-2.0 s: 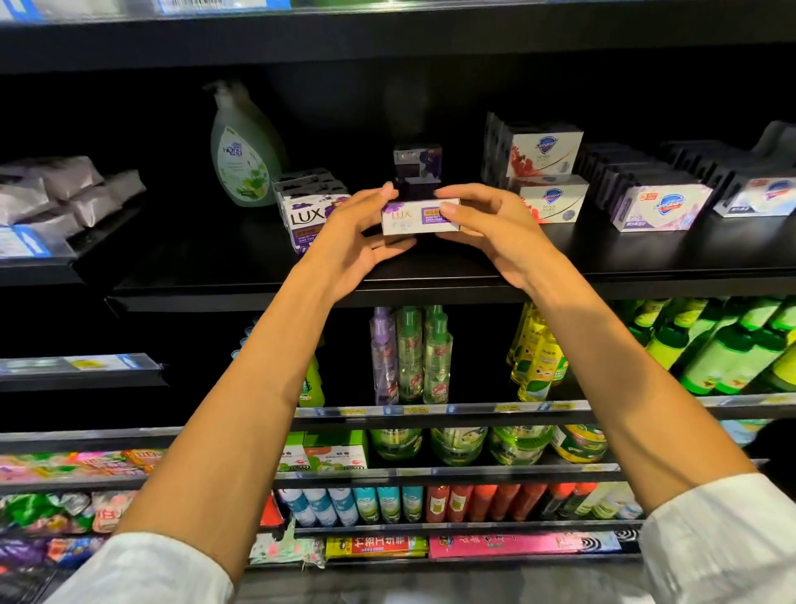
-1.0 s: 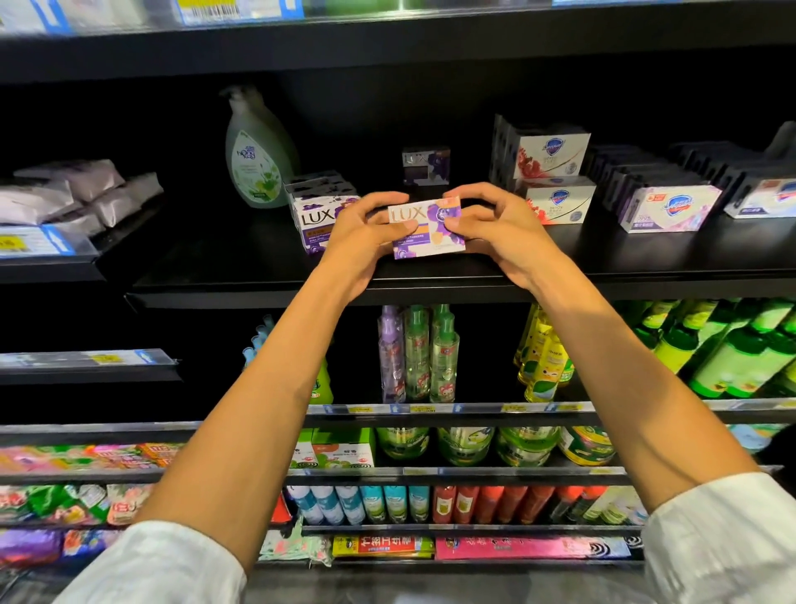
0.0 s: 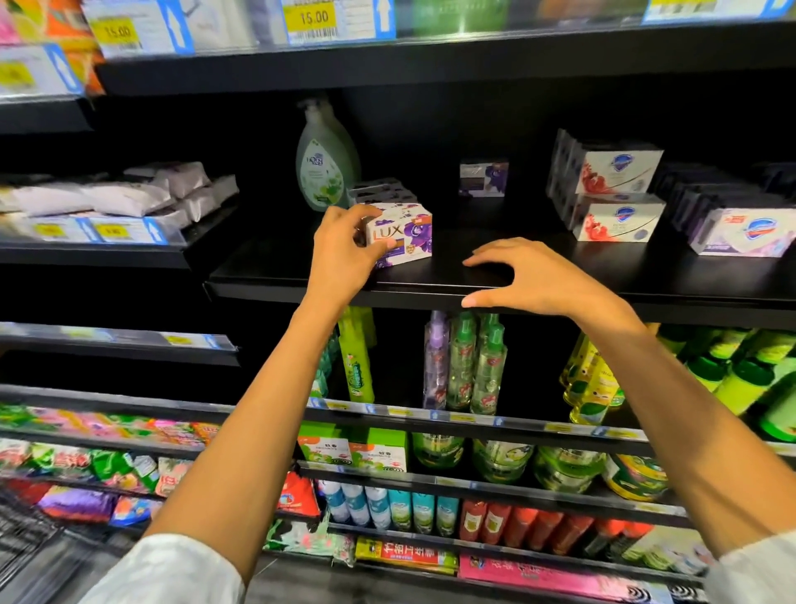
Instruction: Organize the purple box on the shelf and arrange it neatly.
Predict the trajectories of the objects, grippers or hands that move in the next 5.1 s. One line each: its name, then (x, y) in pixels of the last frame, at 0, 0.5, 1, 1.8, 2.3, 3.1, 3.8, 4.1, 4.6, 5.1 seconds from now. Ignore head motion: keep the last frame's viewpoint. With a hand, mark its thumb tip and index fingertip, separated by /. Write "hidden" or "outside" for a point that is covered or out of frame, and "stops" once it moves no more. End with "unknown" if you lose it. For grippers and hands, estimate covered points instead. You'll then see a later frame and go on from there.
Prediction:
purple and white LUX soap box: (484, 178) (484, 178) (482, 178) (476, 183) (499, 186) (499, 238) (632, 253) (642, 251) stops
left hand: (391, 243)/(376, 215) (415, 252)/(399, 229) (460, 293)/(455, 265) (460, 293)/(454, 267) (463, 282)/(454, 270) (466, 250)/(464, 224) (496, 306)/(504, 273) (495, 306)/(501, 274) (483, 301)/(481, 280) (382, 303)/(376, 274)
right hand: (465, 302)/(464, 262) (484, 229)/(481, 232) (485, 190)/(500, 171) (480, 195)/(495, 177) (516, 197)/(520, 184) (512, 249)/(519, 210) (634, 262)/(663, 233) (645, 261)/(676, 227) (532, 283)/(531, 255) (499, 275)/(497, 259)

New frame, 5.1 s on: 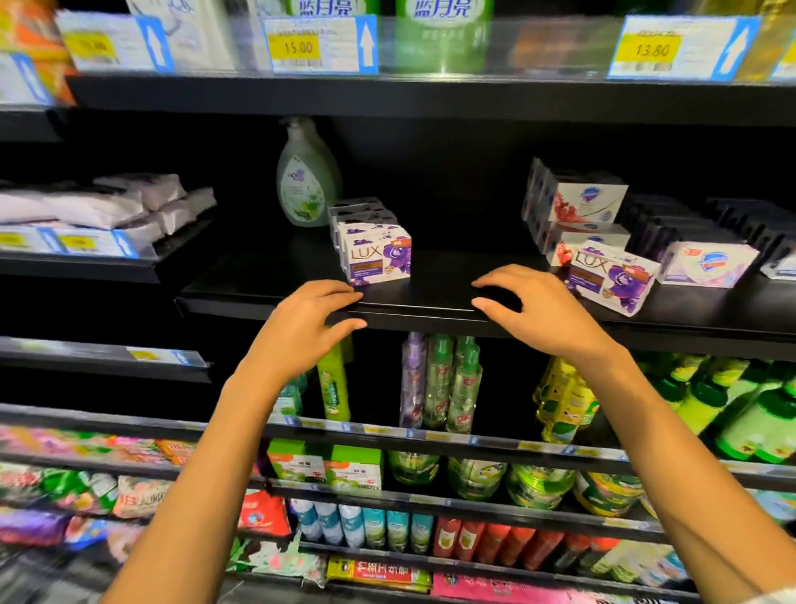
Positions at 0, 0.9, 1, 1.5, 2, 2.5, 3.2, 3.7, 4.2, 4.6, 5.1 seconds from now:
purple and white LUX soap box: (378, 258) (399, 255) (418, 253) (456, 234) (455, 212) (452, 200) (454, 183) stops
purple and white LUX soap box: (371, 232) (357, 243) (366, 245) (384, 252) (412, 252) (414, 249) (428, 244) (459, 224) (459, 205) (454, 202) (453, 186)
left hand: (362, 323)/(357, 293) (356, 267)/(339, 221) (362, 261)/(344, 221) (367, 259)/(360, 232) (407, 262)/(396, 227) (408, 265)/(399, 228) (423, 257)/(411, 226) (450, 234)/(441, 208) (451, 212)/(434, 188) (446, 208)/(432, 194) (453, 226)/(443, 217)
right hand: (478, 299)/(475, 282) (415, 262)/(429, 235) (440, 262)/(455, 238) (467, 244)/(484, 224) (461, 234)/(481, 208) (454, 212)/(472, 193) (474, 259)/(489, 243) (484, 329)/(477, 278) (484, 327)/(477, 279) (484, 327)/(475, 279) (486, 295)/(475, 280)

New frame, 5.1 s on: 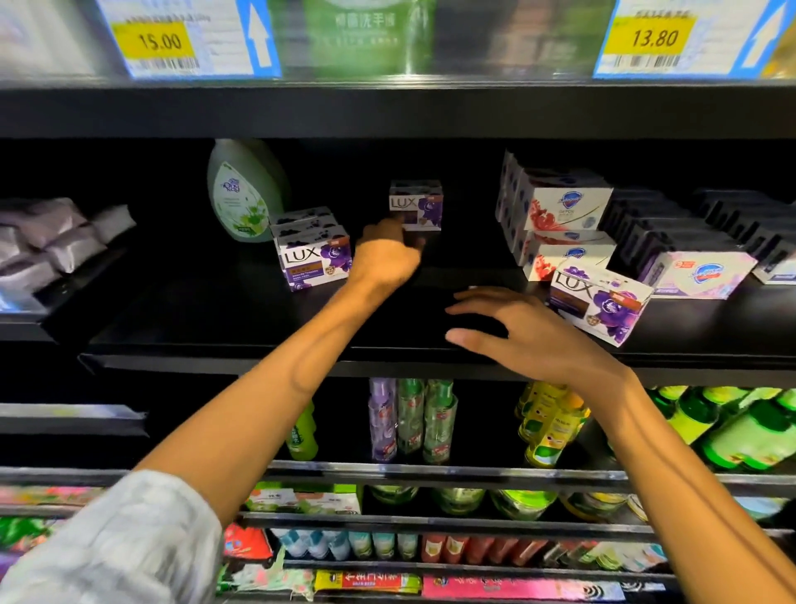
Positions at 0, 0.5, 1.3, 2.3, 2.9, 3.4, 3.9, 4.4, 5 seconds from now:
purple and white LUX soap box: (316, 260) (316, 260) (397, 250) (416, 217) (417, 204) stops
purple and white LUX soap box: (307, 225) (307, 225) (311, 245) (314, 262) (355, 263) (414, 242) (418, 228) (419, 220) (419, 220)
purple and white LUX soap box: (302, 214) (302, 214) (302, 214) (302, 214) (302, 214) (302, 214) (302, 214) (302, 214) (307, 235)
left hand: (417, 237)/(406, 226) (274, 264)/(271, 258) (303, 246)/(281, 241) (303, 261)/(280, 242) (345, 268)/(327, 243) (402, 248)/(384, 224) (408, 233)/(387, 213) (346, 241)/(335, 235) (307, 244)/(281, 216)
right hand: (453, 335)/(443, 307) (356, 274)/(365, 240) (414, 266)/(429, 234) (426, 223)/(446, 202) (427, 295)/(439, 274) (434, 368)/(428, 306) (432, 368)/(429, 304) (429, 366)/(435, 306) (441, 365)/(448, 305)

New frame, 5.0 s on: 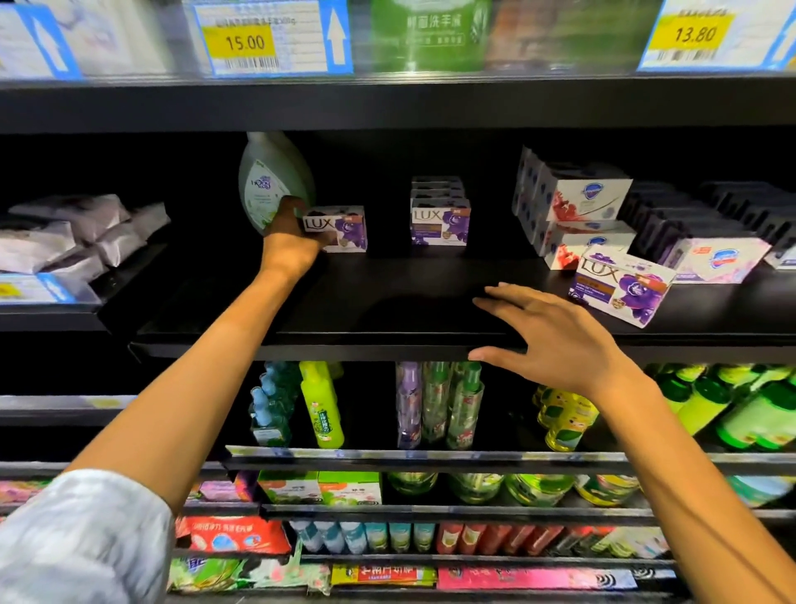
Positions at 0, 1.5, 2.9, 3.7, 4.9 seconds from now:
purple and white LUX soap box: (335, 229) (449, 231) stops
red and white Safeguard soap box: (591, 243) (591, 243) (591, 243) (584, 250) (605, 280)
left hand: (332, 238)/(306, 212) (433, 242)/(403, 236) (479, 350)/(475, 309) (574, 349)/(566, 303) (595, 268)/(576, 256)
right hand: (475, 346)/(475, 292) (502, 323)/(500, 298) (542, 244)/(548, 236) (594, 251)/(623, 241) (632, 280)/(627, 253)

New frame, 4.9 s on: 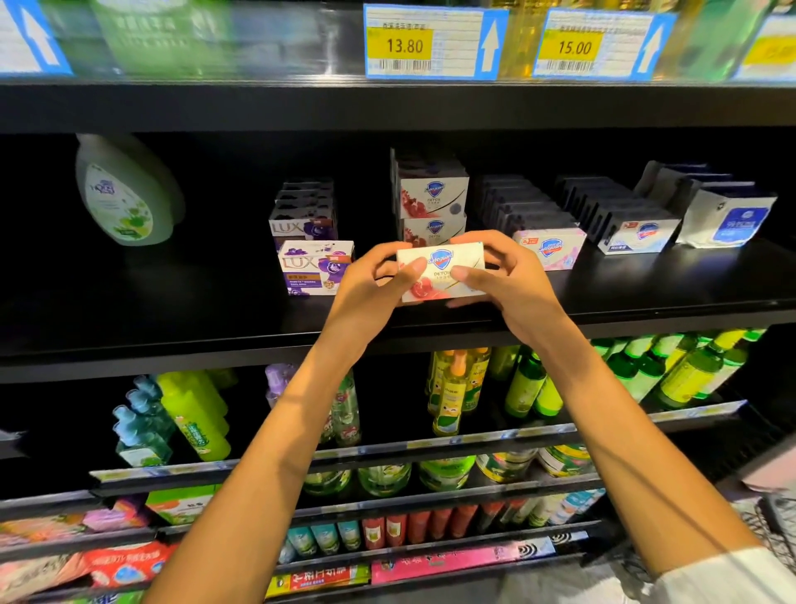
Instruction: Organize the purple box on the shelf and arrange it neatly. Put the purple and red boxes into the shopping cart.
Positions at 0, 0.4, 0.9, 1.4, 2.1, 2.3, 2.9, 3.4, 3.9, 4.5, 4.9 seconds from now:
purple and white LUX soap box: (316, 268) (327, 267) (322, 269) (387, 290) (754, 542) outside outside outside outside outside outside
red and white Safeguard soap box: (440, 273) (445, 270) (442, 283) (517, 358) outside outside outside outside outside outside outside
left hand: (421, 263)/(412, 252) (336, 262)/(327, 243) (313, 282)/(288, 246) (372, 292)/(360, 267) (747, 536)/(739, 507) outside outside outside outside outside outside
right hand: (455, 272)/(455, 247) (455, 275)/(460, 243) (457, 283)/(467, 255) (534, 363)/(553, 331) outside outside outside outside outside outside outside

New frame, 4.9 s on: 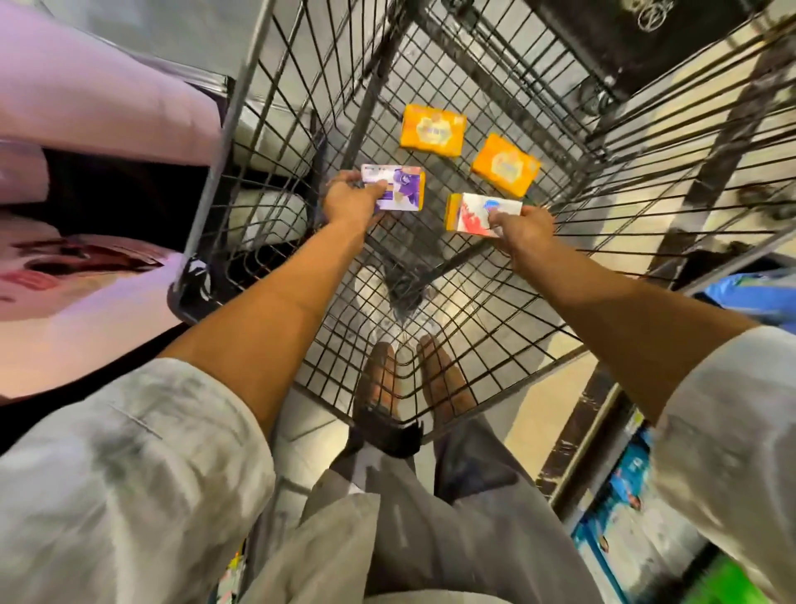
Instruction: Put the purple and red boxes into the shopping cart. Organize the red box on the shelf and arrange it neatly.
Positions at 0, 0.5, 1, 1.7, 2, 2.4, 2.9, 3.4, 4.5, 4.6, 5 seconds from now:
red and white Safeguard soap box: (489, 215) (466, 232) hidden hidden hidden hidden hidden hidden hidden hidden hidden
left hand: (385, 188)/(369, 182) (324, 248)/(306, 228) outside outside outside outside outside outside outside outside unknown
right hand: (489, 220)/(498, 214) (441, 238)/(452, 197) outside outside outside outside outside outside unknown

